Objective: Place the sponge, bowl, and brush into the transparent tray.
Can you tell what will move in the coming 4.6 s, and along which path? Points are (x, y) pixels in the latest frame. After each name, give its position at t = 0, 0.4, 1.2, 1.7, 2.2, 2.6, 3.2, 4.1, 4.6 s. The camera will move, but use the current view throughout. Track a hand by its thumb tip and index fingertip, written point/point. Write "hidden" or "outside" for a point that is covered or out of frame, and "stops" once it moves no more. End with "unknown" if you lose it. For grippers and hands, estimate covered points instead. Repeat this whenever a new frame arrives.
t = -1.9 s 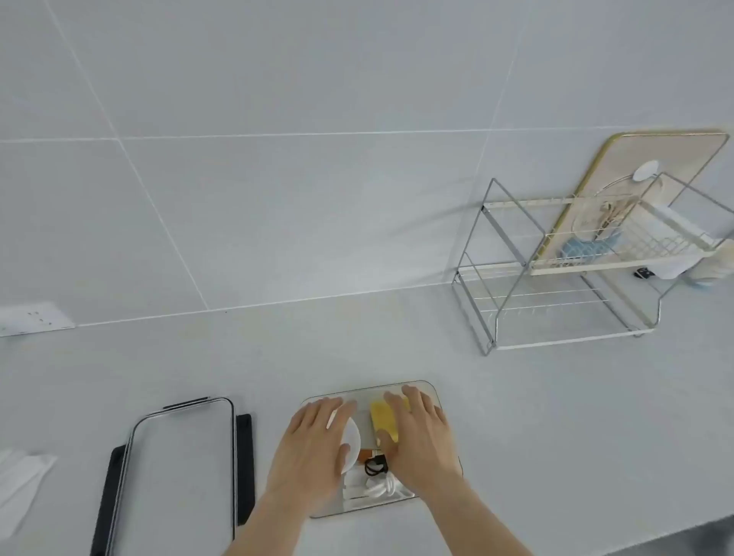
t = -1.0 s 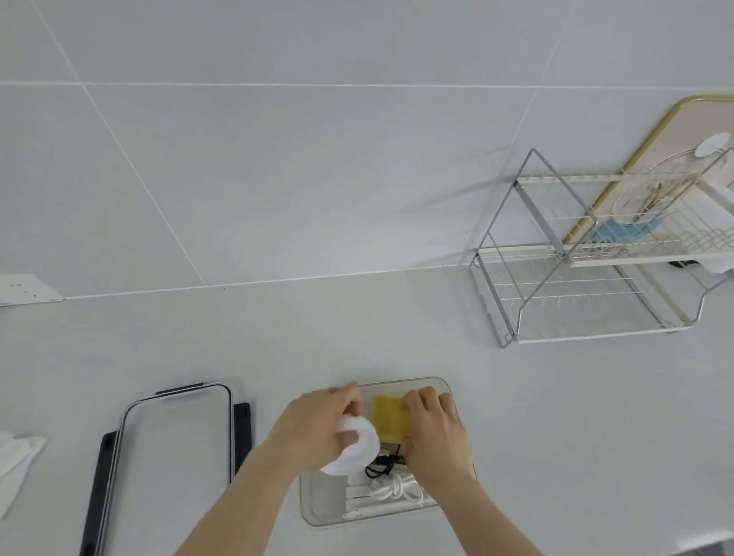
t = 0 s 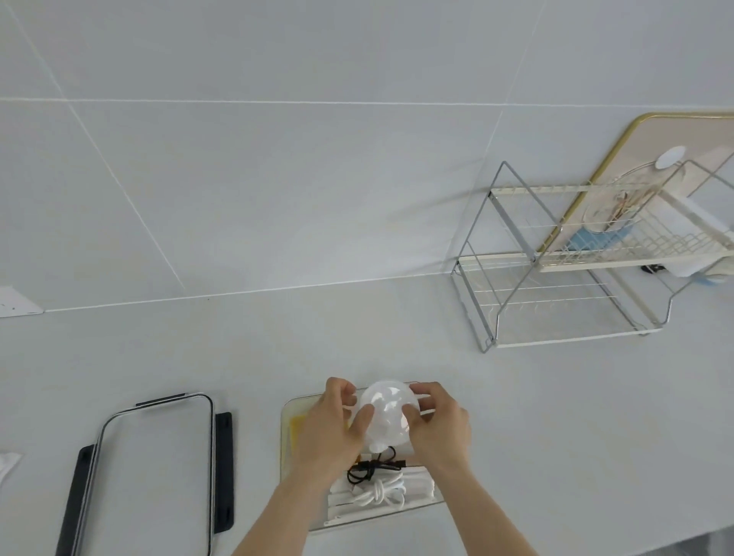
yellow sponge: (300, 429) (316, 424) stops
coiled black cable: (373, 467) (373, 467) (373, 467) (387, 461) (336, 473) (338, 478) (333, 476) (313, 483) hidden
bundled white cable: (380, 492) (380, 492) (380, 492) (380, 492) (380, 492) (364, 492) (366, 499) (317, 510) (341, 500)
left hand: (369, 407)/(354, 395) (320, 473)/(347, 447) (362, 472)/(364, 453) (368, 465)/(369, 450) (314, 476)/(320, 468) (313, 495)/(327, 470) (311, 517)/(320, 479) (295, 461)/(319, 447) (325, 502)/(338, 479)
right hand: (408, 409)/(407, 392) (414, 417)/(411, 390) (409, 450)/(396, 424) (416, 438)/(397, 420) (391, 452)/(376, 443) (392, 484)/(367, 469) (384, 498)/(370, 478) (347, 492)/(331, 488) (374, 492)/(367, 500)

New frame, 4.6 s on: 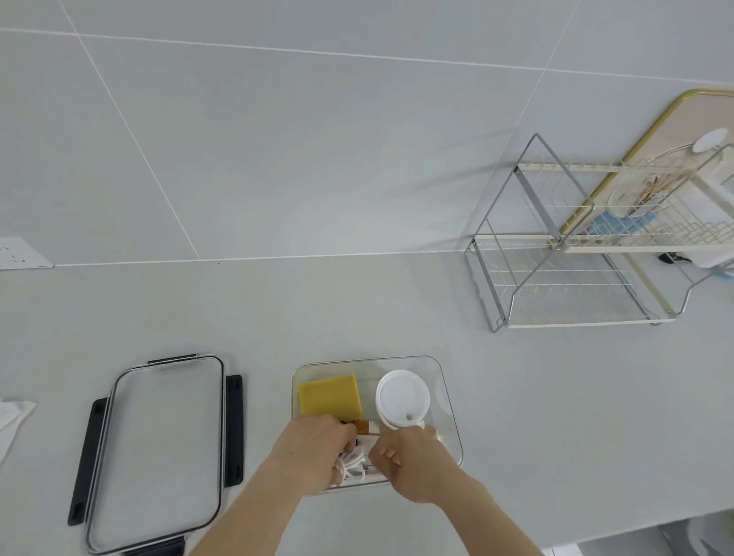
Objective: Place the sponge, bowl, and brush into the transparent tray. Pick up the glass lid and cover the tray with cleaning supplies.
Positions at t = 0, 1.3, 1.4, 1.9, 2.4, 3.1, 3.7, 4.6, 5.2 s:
bundled white cable: (351, 463) (328, 449) stops
transparent tray: (375, 422) (375, 422) (375, 422) (366, 404) (375, 382) stops
glass lid with black clips: (161, 448) (161, 448) (161, 448) (161, 448) (161, 448) (211, 425) (250, 329) (367, 386) (367, 395)
left hand: (334, 464)/(347, 444) (309, 431)/(343, 388) (312, 422)/(325, 376) (296, 399)/(284, 367) (156, 408)/(145, 388) (152, 437)/(146, 438) (244, 356)/(242, 336) (281, 377)/(282, 377) (285, 380)/(283, 386)
right hand: (382, 458)/(374, 465) (415, 421)/(394, 391) (423, 417)/(421, 383) (416, 394)/(437, 354) (237, 412)/(230, 388) (197, 462)/(244, 413) (338, 266)/(309, 299) (445, 366)/(442, 384) (444, 381)/(444, 390)

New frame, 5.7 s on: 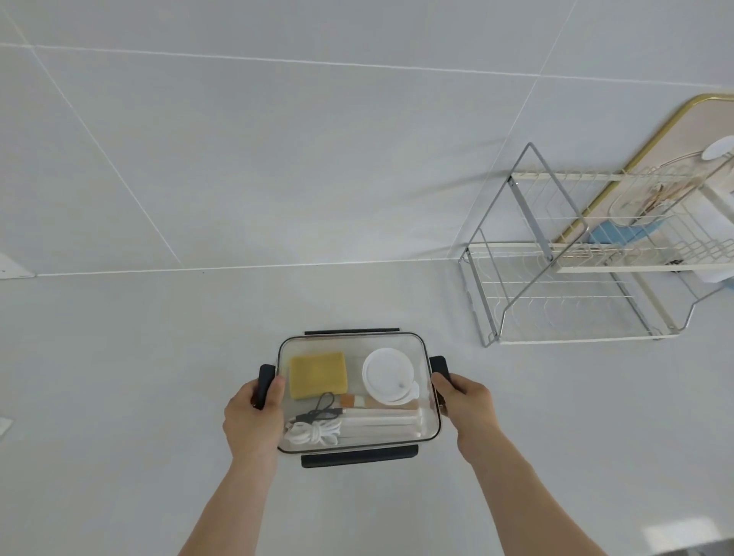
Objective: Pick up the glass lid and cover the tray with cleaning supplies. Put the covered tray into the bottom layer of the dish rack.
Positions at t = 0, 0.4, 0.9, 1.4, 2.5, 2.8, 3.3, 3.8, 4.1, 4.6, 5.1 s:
yellow sponge: (318, 375) (318, 375) (318, 375) (318, 375) (318, 375) (318, 375) (318, 375) (318, 375) (317, 374) (326, 338) (401, 355)
small round white bowl: (388, 375) (388, 375) (388, 375) (388, 375) (388, 375) (388, 375) (388, 375) (388, 375) (388, 375) (407, 342) (487, 368)
coiled black cable: (320, 410) (320, 410) (320, 410) (320, 410) (320, 410) (320, 410) (320, 410) (320, 410) (328, 412) (336, 376) (405, 396)
bundled white cable: (313, 433) (313, 433) (313, 433) (313, 433) (313, 433) (313, 433) (313, 433) (313, 433) (322, 432) (330, 398) (400, 418)
transparent tray: (357, 394) (357, 394) (357, 394) (357, 394) (357, 394) (357, 394) (357, 394) (357, 394) (356, 393) (369, 364) (453, 390)
glass lid with black clips: (357, 391) (356, 392) (356, 393) (355, 392) (355, 393) (356, 392) (357, 392) (358, 390) (355, 390) (369, 363) (457, 392)
left hand: (277, 378)/(278, 394) (260, 374)/(236, 366) (300, 359)/(270, 336) (307, 360)/(289, 324) (355, 332)/(358, 327) (362, 335)/(363, 327) (372, 337)/(361, 331) (331, 354)/(295, 314) (334, 392)/(277, 339) (343, 364)/(278, 296) (428, 389)/(360, 308)
right hand: (435, 383)/(437, 402) (447, 366)/(457, 363) (416, 365)/(436, 354) (363, 405)/(398, 345) (342, 463)/(355, 379) (323, 462)/(355, 377) (341, 462)/(357, 379) (402, 362)/(444, 328) (392, 375)/(424, 339) (413, 344)/(450, 303) (503, 376)/(544, 331)

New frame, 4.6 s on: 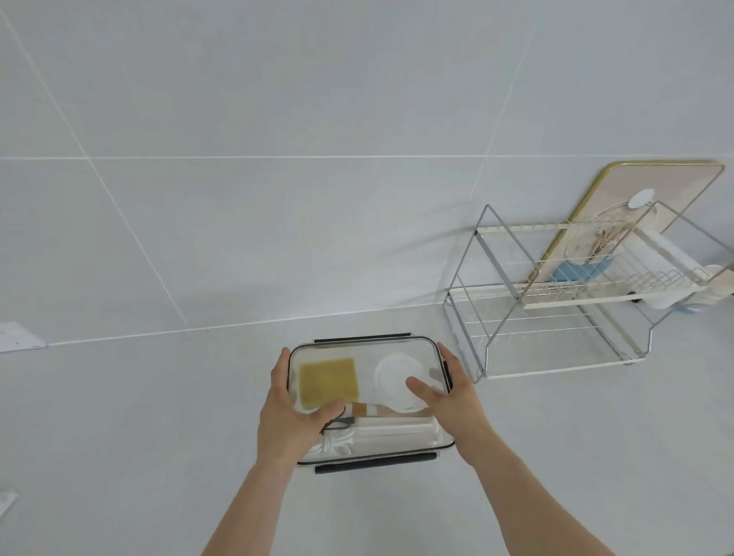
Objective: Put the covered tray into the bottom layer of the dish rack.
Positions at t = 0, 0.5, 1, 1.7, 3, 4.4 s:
yellow sponge: (328, 383) (418, 405) (626, 372) (614, 324) (554, 293) (523, 286)
small round white bowl: (401, 382) (476, 400) (602, 386) (593, 340) (571, 299) (568, 285)
coiled black cable: (338, 421) (410, 438) (567, 420) (564, 367) (536, 327) hidden
bundled white cable: (334, 443) (407, 459) (565, 438) (567, 382) (536, 335) hidden
transparent tray: (369, 402) (446, 420) (594, 402) (585, 351) (556, 308) (546, 291)
glass lid with black clips: (369, 400) (448, 419) (602, 399) (592, 347) (559, 304) (545, 289)
left hand: (346, 404)/(285, 346) (423, 418)/(359, 351) (584, 407)/(510, 358) (581, 350)/(520, 323) (558, 342)/(542, 314) (566, 345)/(552, 312)
right hand: (407, 381)/(436, 342) (487, 402)/(517, 360) (619, 386)/(628, 353) (600, 338)/(607, 313) (567, 342)/(556, 310) (561, 331)/(559, 295)

